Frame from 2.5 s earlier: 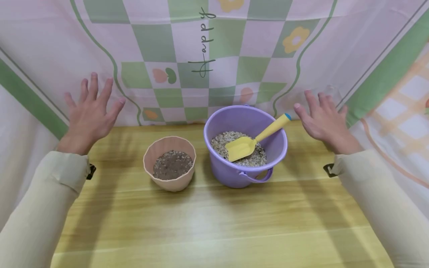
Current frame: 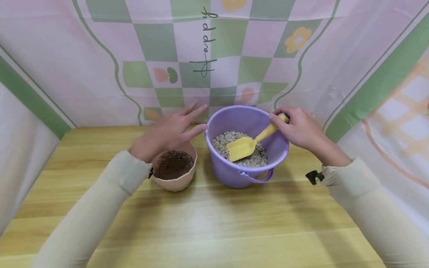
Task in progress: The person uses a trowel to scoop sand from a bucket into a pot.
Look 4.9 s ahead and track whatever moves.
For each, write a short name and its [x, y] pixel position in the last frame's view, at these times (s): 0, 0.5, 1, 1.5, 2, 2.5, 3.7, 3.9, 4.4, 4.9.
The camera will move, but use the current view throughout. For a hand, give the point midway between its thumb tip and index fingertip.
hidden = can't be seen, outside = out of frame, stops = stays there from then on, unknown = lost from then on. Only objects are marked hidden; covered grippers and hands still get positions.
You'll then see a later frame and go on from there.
yellow trowel with blue tip: [257, 139] [255, 139] [254, 139] [253, 139] [253, 140] [252, 140] [253, 140] [256, 137] [266, 132] [273, 129]
left hand: [216, 115] [227, 121] [233, 129] [234, 133] [234, 133] unknown
right hand: [279, 117] [275, 117] [268, 120] [266, 125] [267, 129] [267, 131] [266, 131] [270, 126] [279, 121] [283, 117]

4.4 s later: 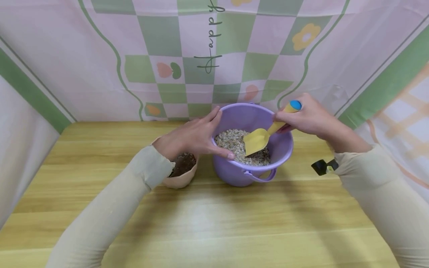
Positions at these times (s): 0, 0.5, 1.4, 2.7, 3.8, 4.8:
yellow trowel with blue tip: [270, 131] [277, 128] [279, 131] [270, 134] [263, 137] [258, 137]
right hand: [284, 120] [288, 116] [290, 119] [281, 126] [273, 128] [269, 128]

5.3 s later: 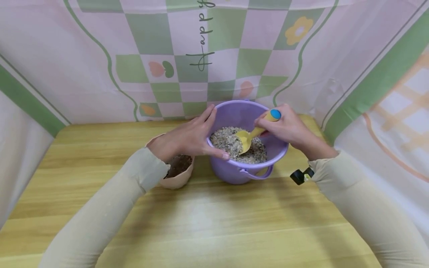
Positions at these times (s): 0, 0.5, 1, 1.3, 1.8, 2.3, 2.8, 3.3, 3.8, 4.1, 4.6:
yellow trowel with blue tip: [253, 134] [248, 134] [247, 134] [246, 133] [246, 133] [245, 132] [246, 131] [246, 129] [247, 128] [248, 128] [252, 125]
right hand: [264, 124] [259, 123] [259, 123] [258, 122] [259, 121] [259, 120] [260, 119] [261, 116] [264, 115] [265, 115] [272, 113]

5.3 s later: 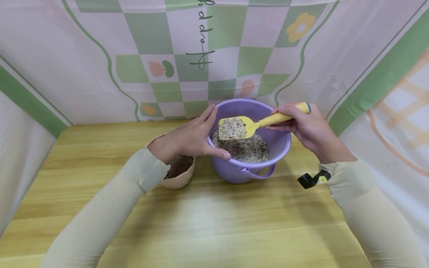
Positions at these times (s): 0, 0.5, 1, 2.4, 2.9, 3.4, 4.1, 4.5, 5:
yellow trowel with blue tip: [261, 123] [264, 122] [267, 121] [260, 118] [249, 120] [235, 123] [216, 127] [212, 129] [208, 130]
right hand: [283, 111] [290, 109] [294, 109] [289, 105] [278, 107] [262, 109] [238, 111] [231, 112] [224, 113]

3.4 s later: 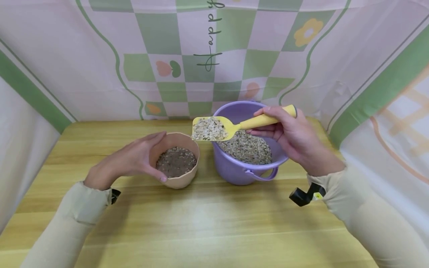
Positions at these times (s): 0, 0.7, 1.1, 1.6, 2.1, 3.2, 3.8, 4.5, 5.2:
yellow trowel with blue tip: [241, 125] [222, 128] [218, 130] [214, 131] [212, 130] [211, 131] [221, 122] [256, 109] [272, 116]
right hand: [269, 111] [244, 113] [237, 114] [231, 115] [227, 117] [223, 123] [236, 113] [278, 97] [293, 105]

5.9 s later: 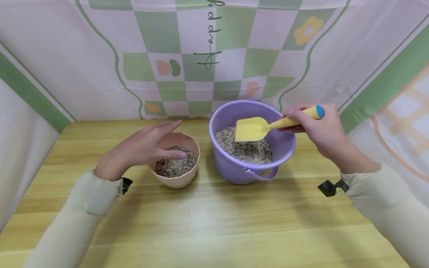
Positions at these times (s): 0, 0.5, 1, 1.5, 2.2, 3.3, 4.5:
yellow trowel with blue tip: [275, 124] [276, 126] [278, 127] [279, 127] [282, 127] [272, 134] [263, 136]
left hand: [192, 137] [211, 128] [229, 129] [232, 134] stops
right hand: [294, 115] [292, 115] [294, 115] [293, 117] [292, 117] [281, 128] [270, 128]

